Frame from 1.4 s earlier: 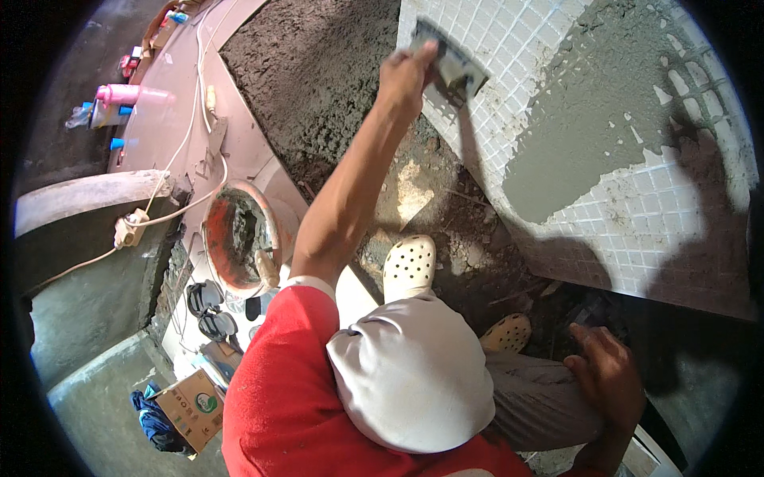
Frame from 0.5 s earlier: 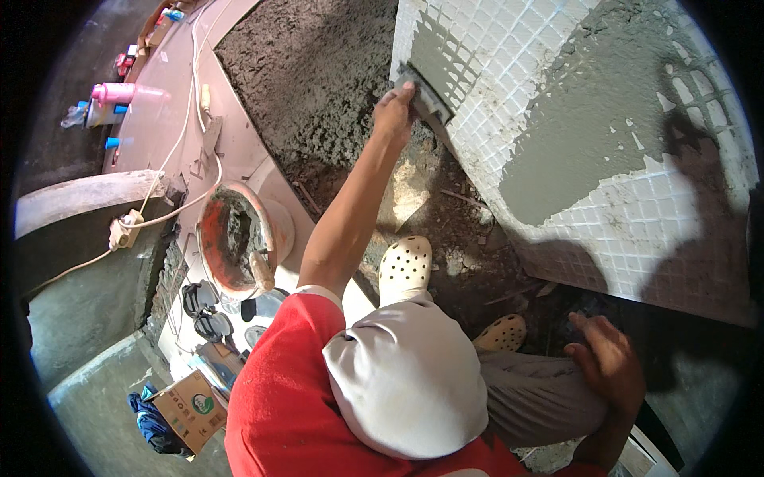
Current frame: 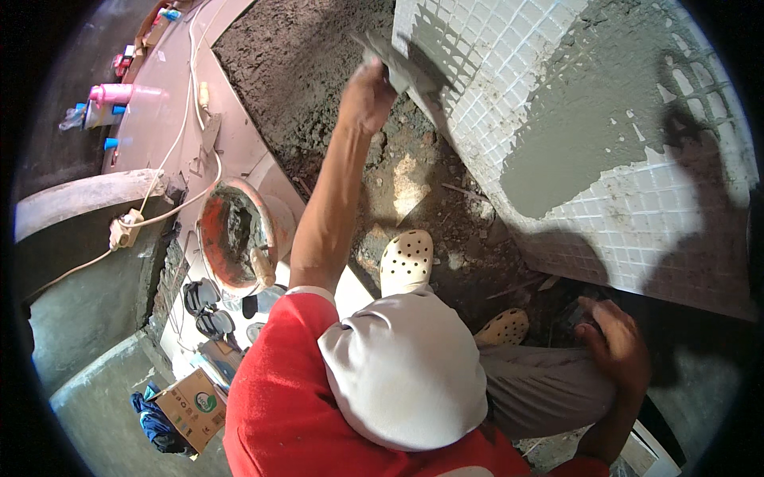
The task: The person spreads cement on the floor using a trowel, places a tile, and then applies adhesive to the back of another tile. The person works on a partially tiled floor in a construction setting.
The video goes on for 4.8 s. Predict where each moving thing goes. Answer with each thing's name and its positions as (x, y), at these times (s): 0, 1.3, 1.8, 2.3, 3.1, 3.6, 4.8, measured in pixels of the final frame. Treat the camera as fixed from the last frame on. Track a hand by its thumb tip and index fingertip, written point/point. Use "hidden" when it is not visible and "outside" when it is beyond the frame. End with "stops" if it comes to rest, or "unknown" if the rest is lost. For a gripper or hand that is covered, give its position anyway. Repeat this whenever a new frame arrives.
flat rectangular metal trowel: (392, 63) (406, 40) (491, 14) (510, 204) (462, 162) (436, 141) (422, 106)
left hand: (378, 57)/(391, 51) (387, 30)/(392, 31) outside (498, 193)/(496, 191) outside (421, 141)/(425, 133) (402, 101)/(404, 104)
right hand: (582, 326)/(586, 303) (585, 341)/(592, 313) (582, 342)/(587, 314) (581, 353)/(588, 322) (581, 352)/(591, 319) (585, 334)/(589, 309) (587, 335)/(590, 308)

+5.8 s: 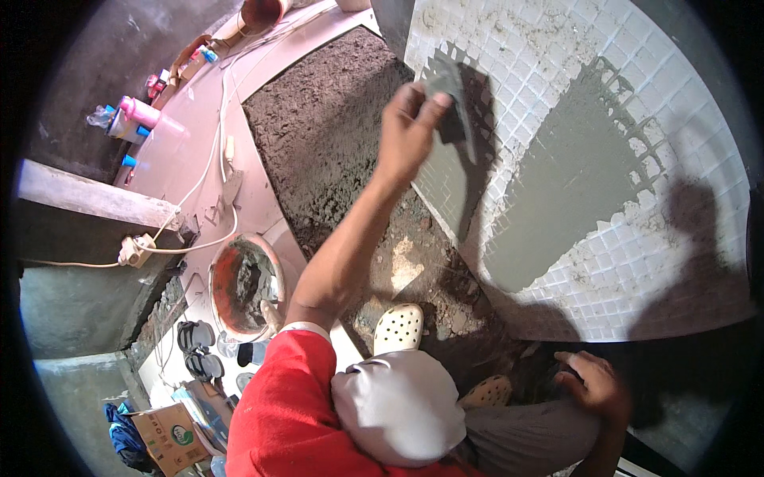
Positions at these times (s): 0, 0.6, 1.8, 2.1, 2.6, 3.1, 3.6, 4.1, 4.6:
flat rectangular metal trowel: (449, 105) (505, 77) (604, 204) (524, 235) (456, 260) (486, 219) (528, 159) (446, 230) (489, 149)
left hand: (453, 95)/(448, 93) (502, 98)/(484, 85) (597, 184)/(579, 190) (573, 115)/(576, 119) (442, 256)/(443, 252) (471, 207)/(464, 213) (467, 105)/(482, 110) (431, 225)/(427, 225) (474, 135)/(466, 141)
right hand: (558, 376)/(562, 357) (555, 383)/(557, 362) (561, 397)/(564, 371) (565, 395)/(569, 368) (562, 392)/(565, 366) (562, 395)/(565, 369) (565, 391)/(567, 365) (564, 387)/(566, 362) (559, 396)/(565, 369)

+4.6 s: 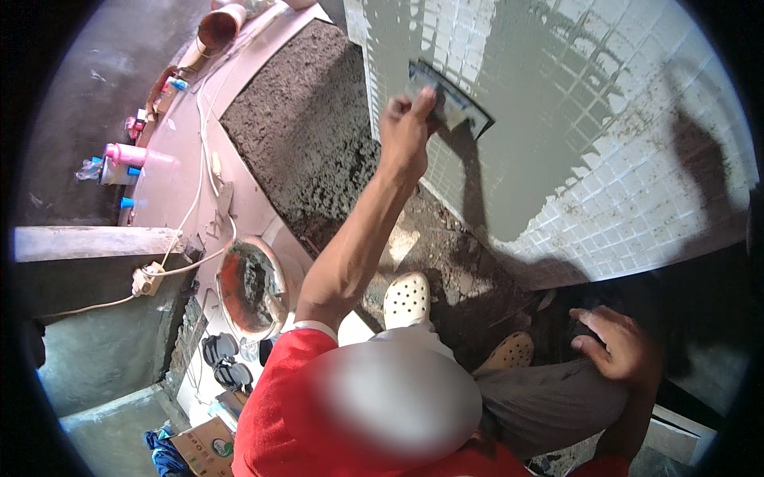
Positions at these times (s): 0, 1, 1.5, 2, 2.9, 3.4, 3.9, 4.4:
flat rectangular metal trowel: (450, 100) (354, 5) (364, 27) outside outside outside (519, 161) (218, 320)
left hand: (431, 90)/(426, 99) (353, 7)/outside (368, 27)/(359, 22) outside outside outside (505, 183)/(488, 152) (200, 318)/(206, 308)
right hand: (577, 345)/(579, 315) (577, 329)/(576, 310) (576, 327)/(576, 301) (576, 323)/(574, 297) (573, 325)/(572, 301) (572, 339)/(570, 309) (584, 324)/(576, 302) (339, 284)/(331, 265)

